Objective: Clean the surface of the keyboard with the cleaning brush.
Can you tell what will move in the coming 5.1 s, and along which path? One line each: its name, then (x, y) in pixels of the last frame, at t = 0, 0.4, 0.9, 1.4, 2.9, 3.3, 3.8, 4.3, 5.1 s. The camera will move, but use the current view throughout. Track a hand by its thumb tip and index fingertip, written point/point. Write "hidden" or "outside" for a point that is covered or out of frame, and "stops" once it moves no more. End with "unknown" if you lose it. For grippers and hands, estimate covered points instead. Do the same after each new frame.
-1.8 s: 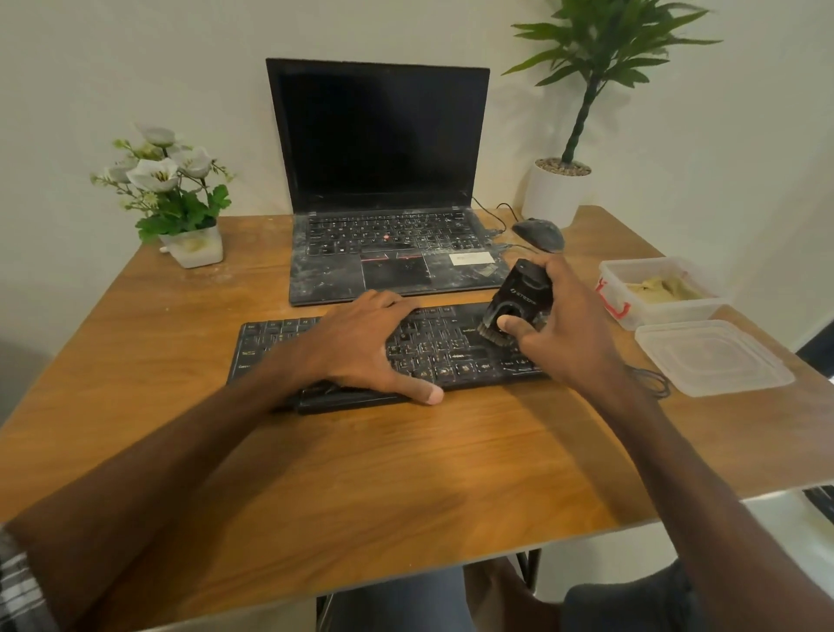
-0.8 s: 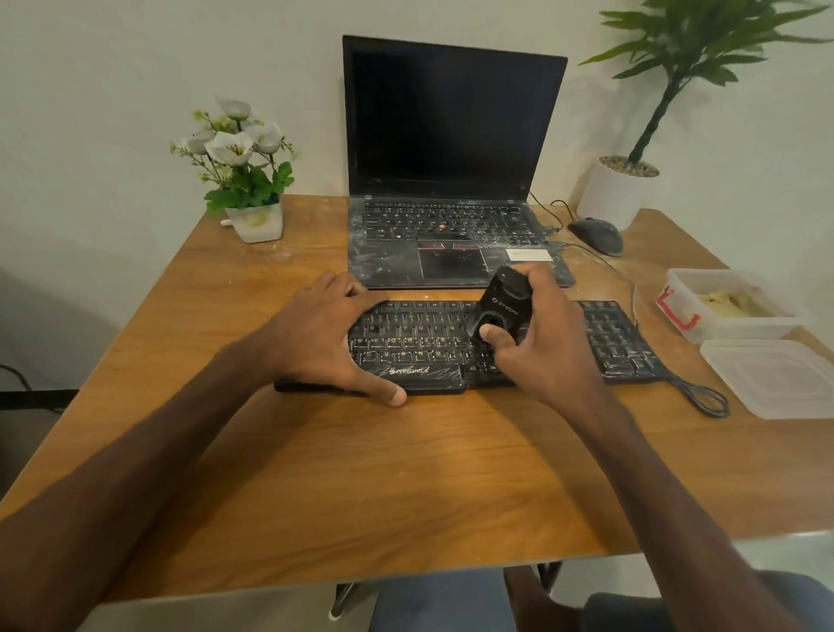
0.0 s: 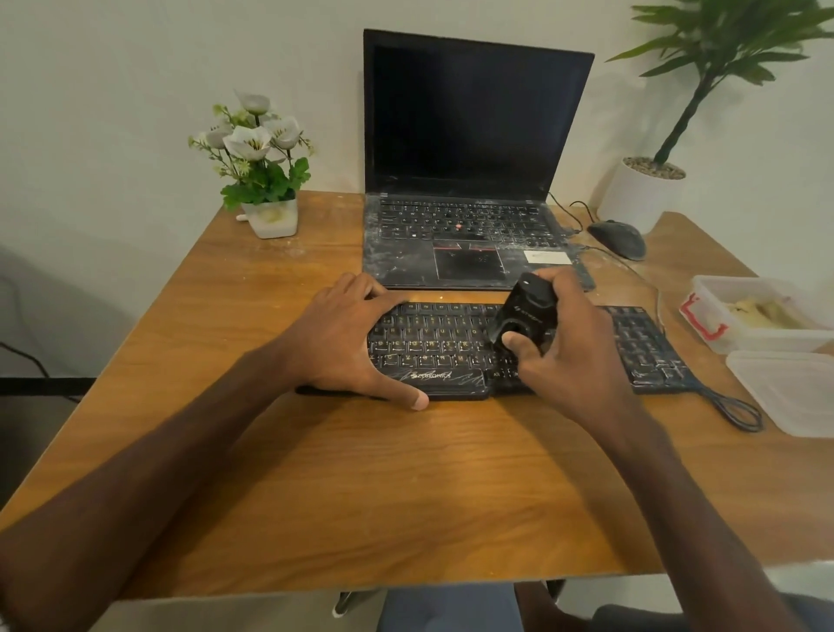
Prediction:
black cleaning brush: (524, 313) (464, 313) (577, 295) (528, 311) (451, 305) (425, 311) (363, 306) (370, 308) (315, 311)
left hand: (422, 400)/(412, 294) (425, 402)/(411, 295) (422, 399)/(410, 295) (423, 400)/(411, 295) (413, 399)/(405, 289) (340, 402)/(342, 294) (340, 400)/(343, 296) (342, 400)/(340, 293) (344, 393)/(340, 303)
right hand: (505, 337)/(526, 284) (444, 335)/(468, 279) (554, 316)/(587, 260) (508, 329)/(538, 281) (437, 329)/(444, 267) (413, 341)/(415, 284) (345, 336)/(357, 278) (356, 338)/(357, 278) (302, 338)/(309, 280)

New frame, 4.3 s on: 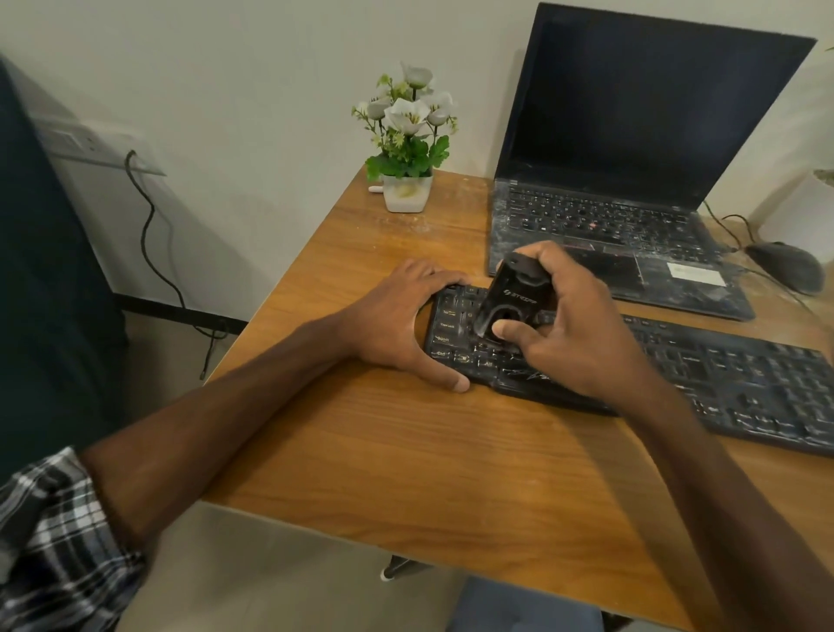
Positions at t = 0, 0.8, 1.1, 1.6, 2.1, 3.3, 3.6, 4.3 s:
black cleaning brush: (513, 298) (457, 292) (456, 292) (479, 279) (499, 302) (531, 307) (598, 324) (630, 304)
right hand: (492, 326)/(506, 266) (440, 316)/(458, 259) (437, 316)/(456, 255) (466, 312)/(465, 249) (485, 331)/(485, 267) (512, 337)/(514, 270) (580, 356)/(584, 288) (612, 334)/(619, 270)

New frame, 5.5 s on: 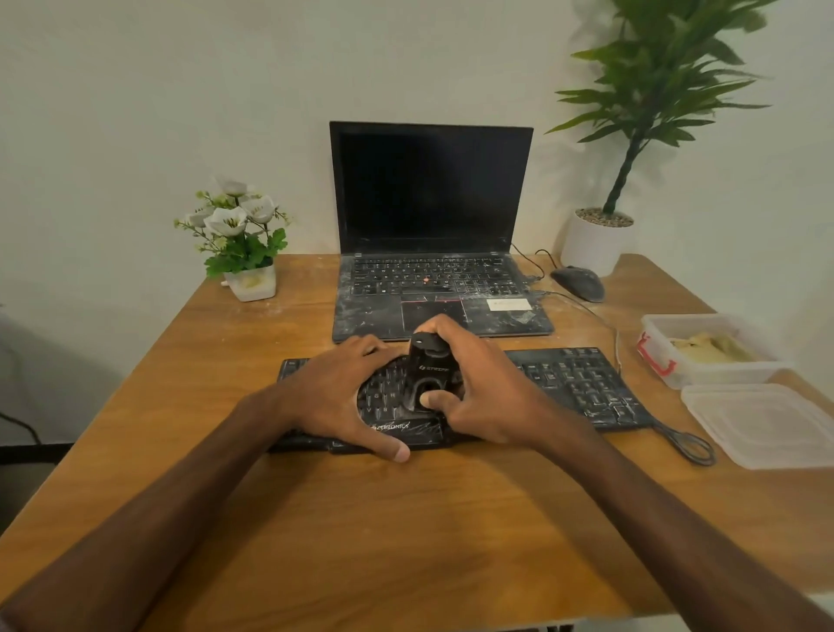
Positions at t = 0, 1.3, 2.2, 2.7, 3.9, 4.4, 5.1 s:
black cleaning brush: (427, 371) (511, 356) (563, 344) (559, 365) (635, 351) (660, 360) (638, 363)
left hand: (402, 453)/(409, 350) (402, 452)/(407, 345) (461, 457)/(450, 337) (535, 444)/(520, 344) stops
right hand: (419, 397)/(415, 343) (506, 386)/(493, 336) (555, 369)/(548, 313) (550, 386)/(544, 332) (640, 376)/(615, 331) (664, 387)/(640, 344) (630, 392)/(635, 348)

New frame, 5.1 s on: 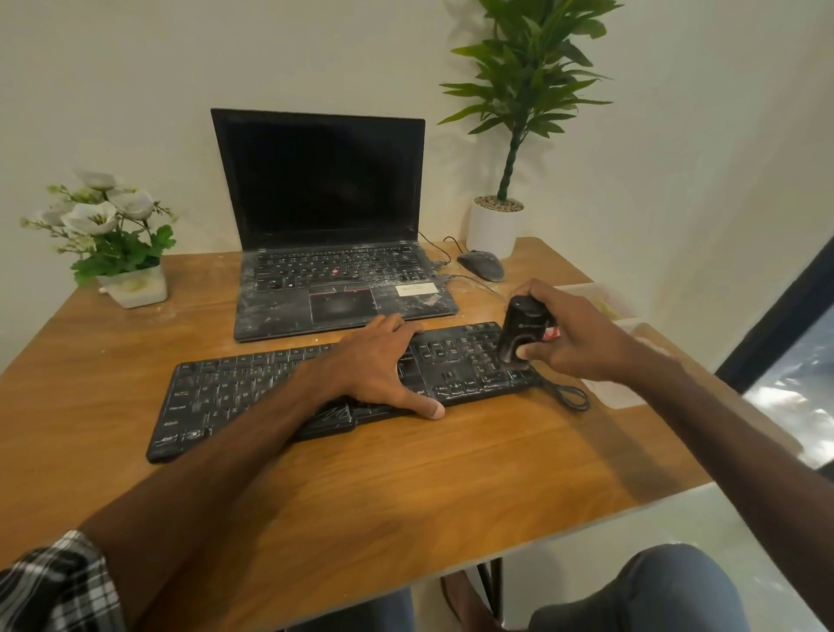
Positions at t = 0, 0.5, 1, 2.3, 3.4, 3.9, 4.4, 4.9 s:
black cleaning brush: (523, 328) (519, 335) (535, 328) (501, 366) (489, 340) (478, 371) (460, 358) (456, 348)
right hand: (518, 355)/(519, 315) (513, 359)/(515, 317) (528, 358)/(531, 317) (497, 394)/(487, 347) (471, 361)/(492, 313) (468, 396)/(468, 349) (451, 379)/(449, 328) (445, 372)/(447, 325)

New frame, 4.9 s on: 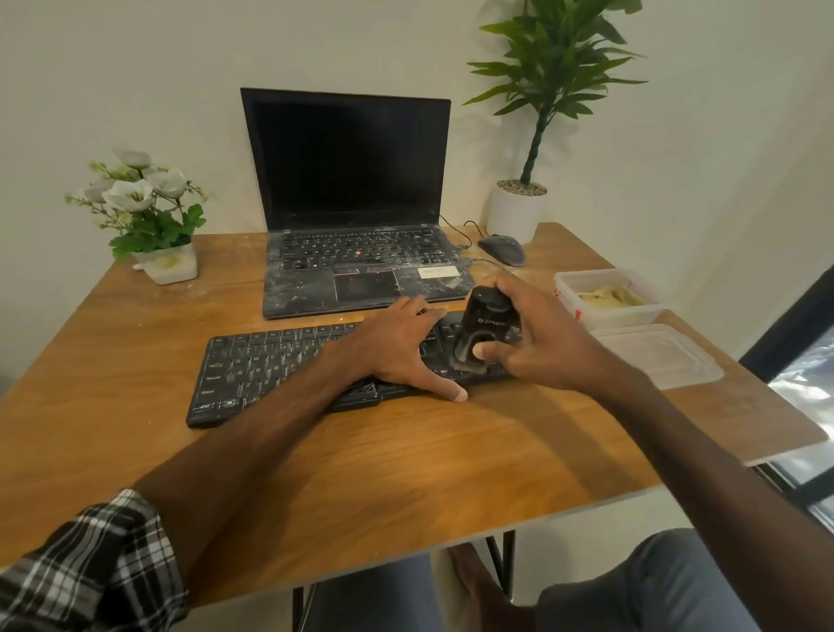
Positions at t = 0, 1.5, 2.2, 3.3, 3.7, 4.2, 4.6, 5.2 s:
black cleaning brush: (483, 327) (466, 327) (447, 339) (414, 347) (439, 330) (397, 348) (398, 360) (408, 344)
left hand: (459, 396)/(446, 307) (321, 423)/(315, 313) (314, 419)/(305, 319) stops
right hand: (472, 350)/(475, 304) (454, 350)/(465, 290) (439, 368)/(443, 308) (412, 373)/(404, 318) (428, 354)/(433, 294) (390, 373)/(394, 315) (390, 385)/(395, 327) (398, 364)/(404, 304)

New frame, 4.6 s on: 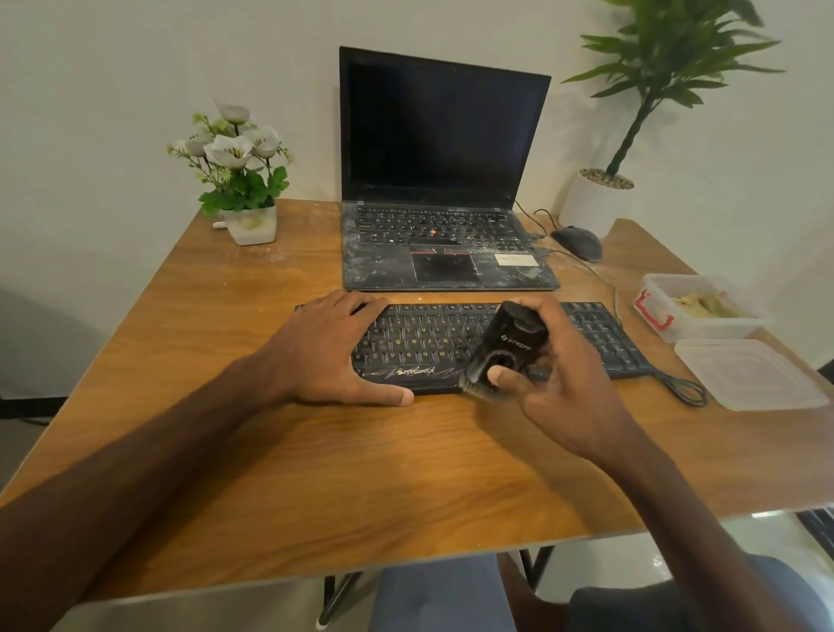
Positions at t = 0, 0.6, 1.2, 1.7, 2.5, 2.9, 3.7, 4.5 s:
black cleaning brush: (504, 348) (516, 332) (550, 336) (490, 339) (478, 334) (462, 333) (410, 333) (388, 324)
left hand: (411, 397)/(389, 294) (410, 397)/(390, 295) (411, 397)/(391, 296) (410, 398)/(388, 296) (409, 397)/(387, 296) (365, 400)/(350, 291) (355, 400)/(343, 295) (333, 409)/(335, 292)
right hand: (492, 372)/(504, 314) (500, 352)/(518, 292) (530, 359)/(554, 297) (477, 366)/(491, 302) (457, 362)/(480, 296) (447, 359)/(467, 292) (392, 365)/(405, 297) (375, 353)/(387, 285)

